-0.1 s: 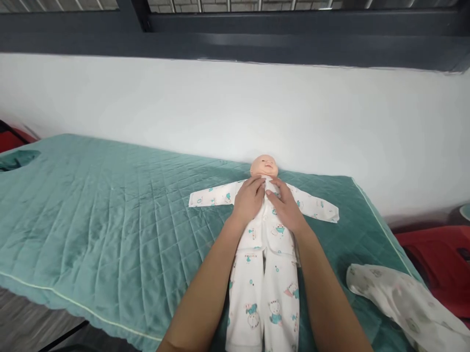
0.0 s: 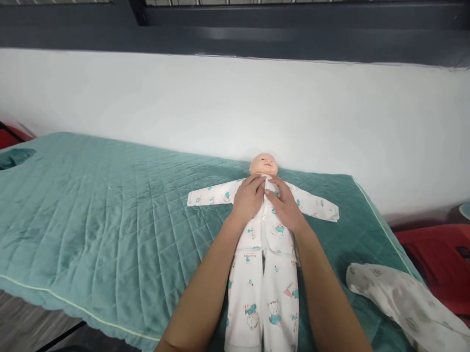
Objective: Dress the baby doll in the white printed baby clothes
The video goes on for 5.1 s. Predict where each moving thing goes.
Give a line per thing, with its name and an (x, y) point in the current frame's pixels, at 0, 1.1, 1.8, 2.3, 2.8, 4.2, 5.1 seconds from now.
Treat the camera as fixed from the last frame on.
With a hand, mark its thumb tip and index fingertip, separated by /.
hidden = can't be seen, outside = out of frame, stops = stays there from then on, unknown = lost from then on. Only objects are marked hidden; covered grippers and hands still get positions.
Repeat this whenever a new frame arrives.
left hand: (262, 184)/(267, 179) (264, 188)/(274, 183) (266, 198)/(268, 197) (269, 207)/(268, 215) (262, 221)/(268, 220) (267, 217)/(263, 219) (216, 189)/(211, 187)
right hand: (267, 191)/(268, 183) (269, 206)/(273, 193) (270, 211)/(267, 201) (271, 213)/(275, 199) (267, 219)/(271, 195) (290, 204)/(296, 203) (318, 208)/(321, 200)

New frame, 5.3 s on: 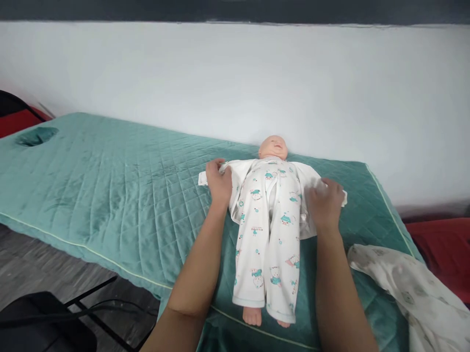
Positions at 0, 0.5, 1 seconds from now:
left hand: (229, 169)/(226, 162) (244, 171)/(247, 165) (227, 169)/(234, 163)
right hand: (315, 190)/(319, 180) (302, 181)/(296, 169) (314, 184)/(306, 174)

